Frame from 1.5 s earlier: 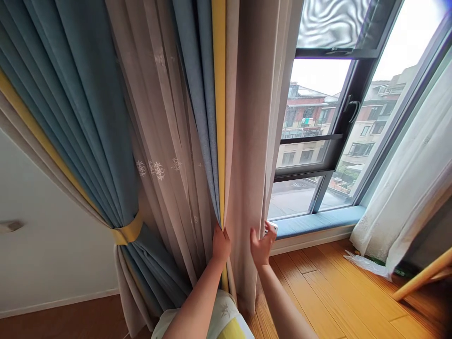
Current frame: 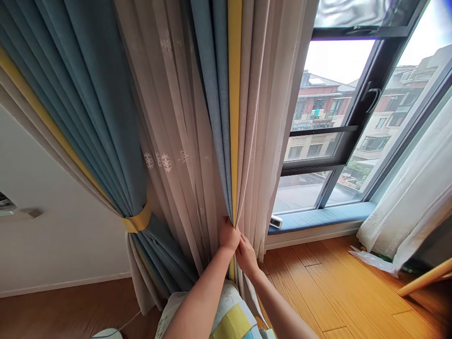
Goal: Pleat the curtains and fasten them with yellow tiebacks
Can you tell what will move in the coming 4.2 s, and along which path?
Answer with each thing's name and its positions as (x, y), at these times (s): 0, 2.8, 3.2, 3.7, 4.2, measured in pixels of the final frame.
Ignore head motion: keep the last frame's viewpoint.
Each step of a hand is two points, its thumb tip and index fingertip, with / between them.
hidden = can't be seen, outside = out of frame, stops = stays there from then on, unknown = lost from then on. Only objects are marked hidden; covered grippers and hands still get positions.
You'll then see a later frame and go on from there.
blue, yellow and beige curtain: (234, 137) (234, 147) (234, 147) (237, 147) (239, 146)
yellow fabric tieback: (232, 325) (291, 228) (219, 261) (246, 265) (251, 248)
right hand: (237, 242)/(232, 229) (290, 225)/(297, 228) (285, 234)/(279, 228) (265, 245)/(261, 247) (254, 243)/(251, 238)

